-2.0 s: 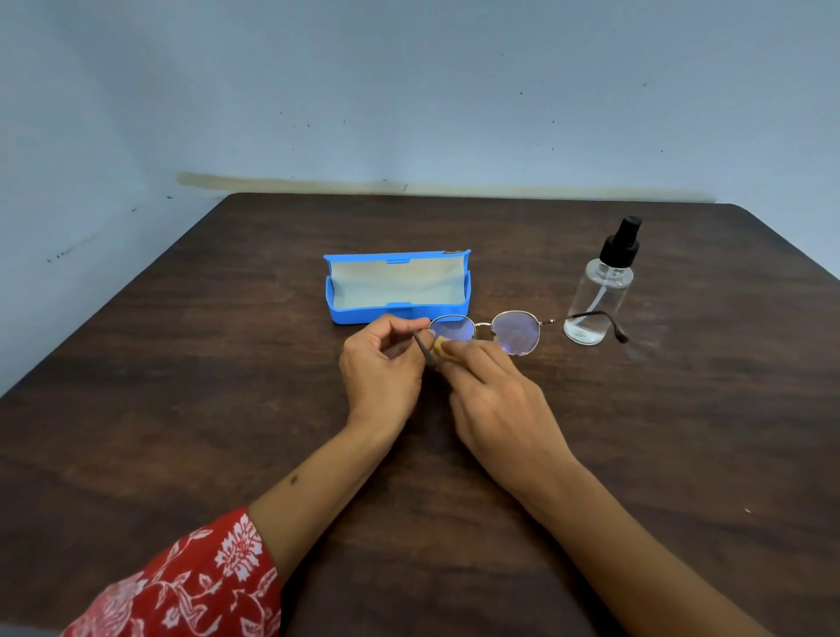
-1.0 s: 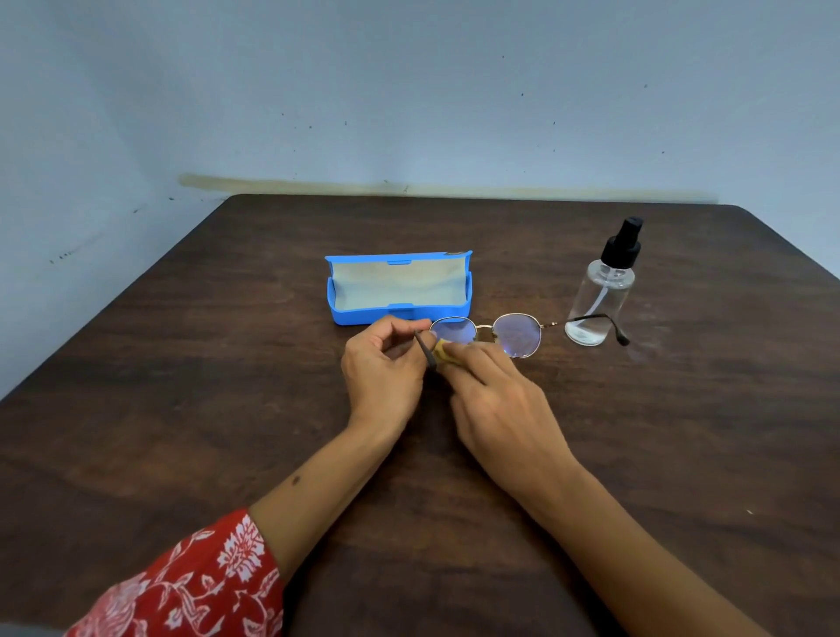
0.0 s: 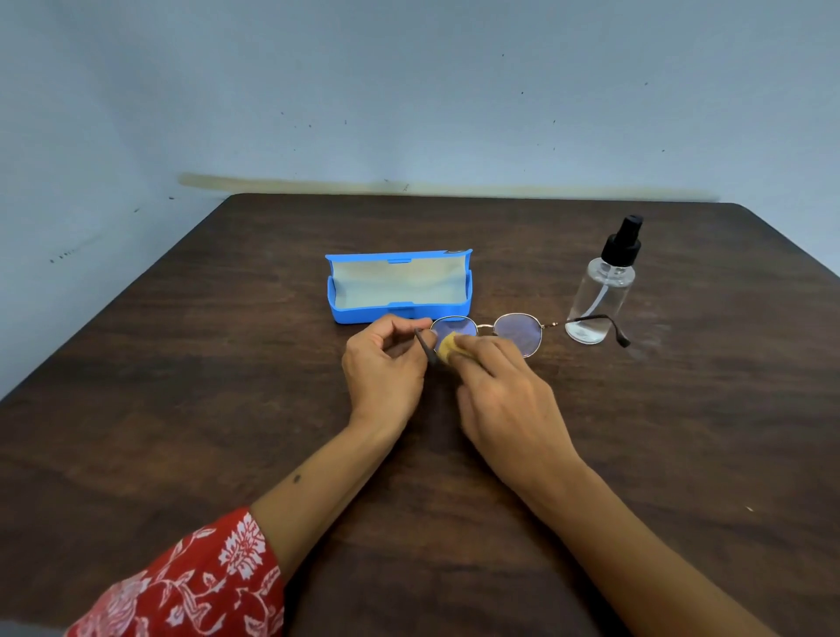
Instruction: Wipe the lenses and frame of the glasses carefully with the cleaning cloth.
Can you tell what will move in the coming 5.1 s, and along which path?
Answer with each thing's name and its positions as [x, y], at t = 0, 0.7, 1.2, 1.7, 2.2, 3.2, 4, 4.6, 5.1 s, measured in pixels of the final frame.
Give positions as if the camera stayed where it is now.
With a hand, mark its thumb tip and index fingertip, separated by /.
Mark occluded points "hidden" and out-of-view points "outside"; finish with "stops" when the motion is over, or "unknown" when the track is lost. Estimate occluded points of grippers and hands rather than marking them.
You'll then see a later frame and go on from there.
yellow cleaning cloth: [449, 345] [445, 345] [463, 333] [442, 350] [459, 336] [460, 334] [439, 348] [439, 350] [459, 336]
right hand: [471, 374]/[450, 350] [465, 374]/[443, 347] [473, 370]/[465, 343] [452, 383]/[437, 355] [467, 377]/[459, 350] [470, 377]/[461, 351] [454, 382]/[441, 352] [453, 385]/[441, 356] [468, 373]/[461, 343]

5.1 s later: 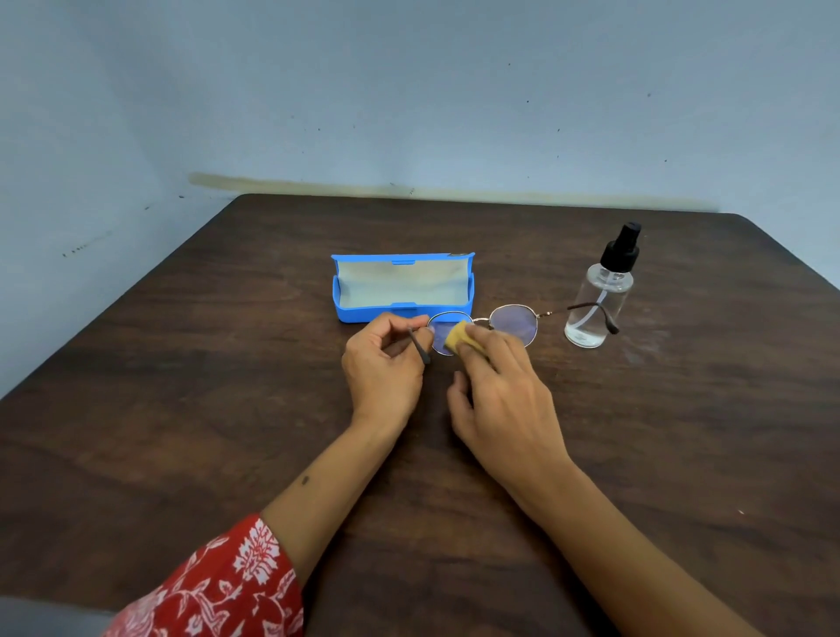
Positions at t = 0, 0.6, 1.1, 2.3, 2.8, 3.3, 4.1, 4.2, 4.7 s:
wire-frame glasses: [482, 319] [498, 324] [492, 329] [466, 321] stops
yellow cleaning cloth: [459, 336] [462, 327] [450, 331] [493, 326] [512, 325] [496, 329] [489, 329] [507, 323] [500, 325]
left hand: [423, 330]/[423, 326] [430, 332]/[431, 328] [441, 333]/[438, 327] [414, 329]/[413, 332] stops
right hand: [468, 371]/[462, 343] [473, 366]/[470, 338] [467, 368]/[457, 343] [507, 360]/[491, 332] [522, 365]/[510, 336] [506, 362]/[496, 338] [499, 367]/[489, 336] [517, 359]/[507, 331] [510, 362]/[502, 333]

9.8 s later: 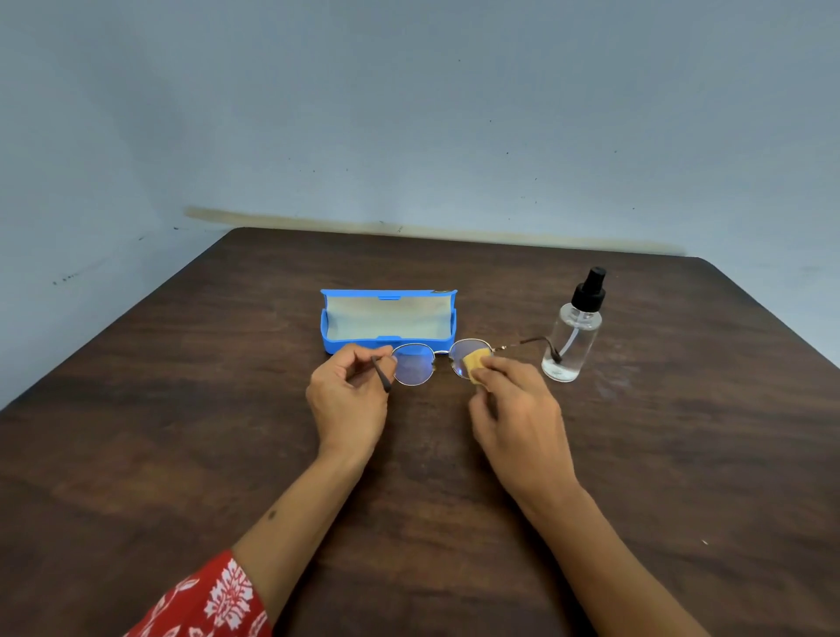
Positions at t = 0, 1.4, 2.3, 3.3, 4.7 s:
wire-frame glasses: [441, 353] [438, 354] [462, 369] [442, 306] [446, 303]
yellow cleaning cloth: [476, 363] [514, 353] [520, 366] [453, 333] [405, 319]
left hand: [391, 356]/[389, 358] [385, 355]/[380, 365] [400, 346]/[411, 352] [395, 320]/[401, 330] [386, 313]/[394, 324]
right hand: [486, 393]/[478, 371] [518, 371]/[510, 355] [526, 357]/[520, 354] [459, 338]/[454, 326] [428, 331]/[410, 322]

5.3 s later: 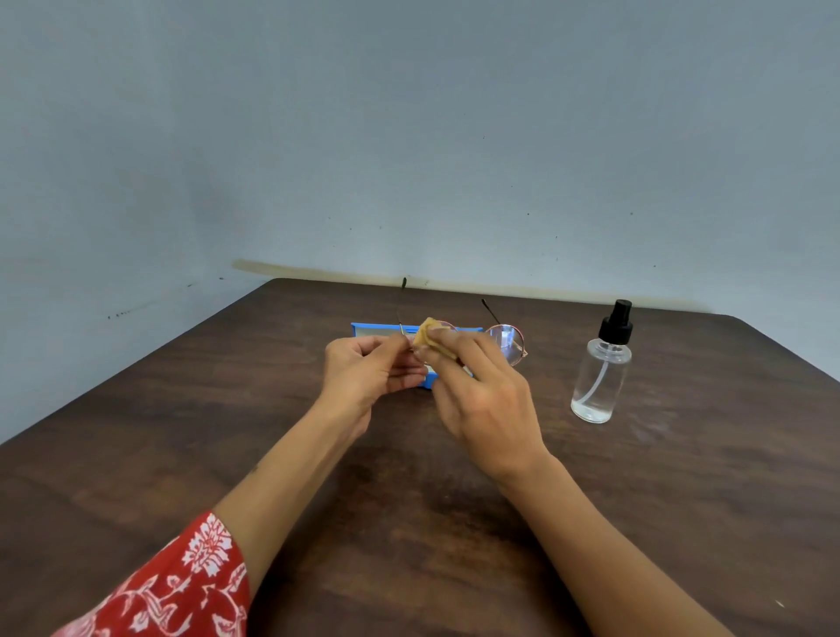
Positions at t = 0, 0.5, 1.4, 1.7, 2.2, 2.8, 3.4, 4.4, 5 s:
wire-frame glasses: [486, 334] [465, 334] [486, 339] [490, 330] [466, 337] [484, 329] [455, 330] [450, 330] [441, 331]
yellow cleaning cloth: [427, 335] [432, 347] [428, 329] [441, 320] [417, 347] [434, 323] [438, 344] [494, 318] [453, 330]
left hand: [411, 340]/[418, 350] [407, 339]/[413, 348] [410, 342]/[419, 351] [410, 341]/[417, 349] [407, 337]/[413, 344] [408, 338]/[413, 347] [401, 333]/[405, 344] [394, 332]/[399, 341] [393, 330]/[398, 339]
right hand: [448, 348]/[427, 342] [448, 368]/[434, 353] [451, 350]/[432, 333] [463, 349]/[445, 325] [446, 361]/[427, 345] [459, 345]/[440, 327] [460, 361]/[444, 345] [504, 357]/[493, 315] [477, 365]/[456, 331]

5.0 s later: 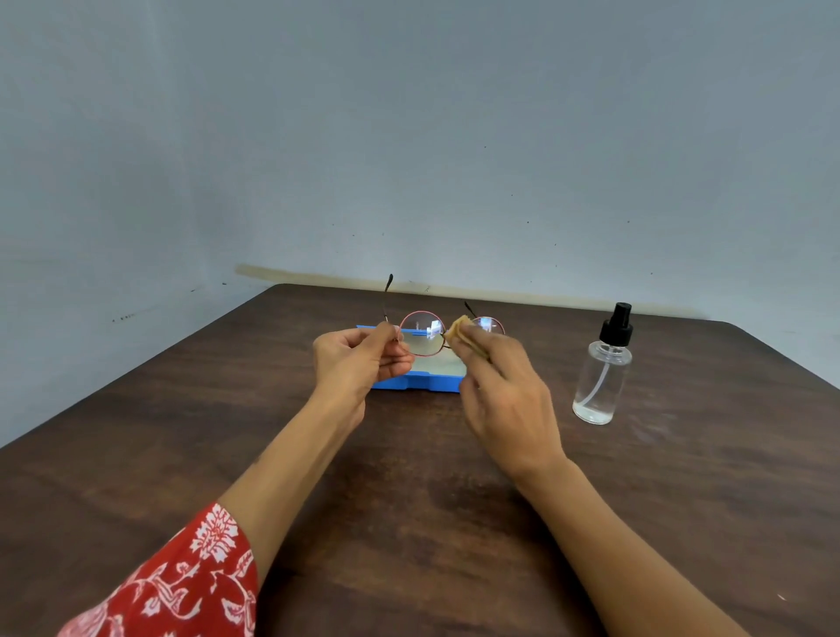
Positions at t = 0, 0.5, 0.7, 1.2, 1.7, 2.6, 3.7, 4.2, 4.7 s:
yellow cleaning cloth: [458, 331] [475, 320] [495, 316] [472, 320] [464, 318] [453, 320] [483, 323] stops
right hand: [482, 365]/[461, 331] [490, 356]/[477, 321] [505, 356]/[494, 317] [486, 357]/[472, 322] [475, 357]/[465, 320] [465, 364]/[456, 323] [488, 360]/[484, 311] [495, 363]/[488, 313] [488, 362]/[490, 311]

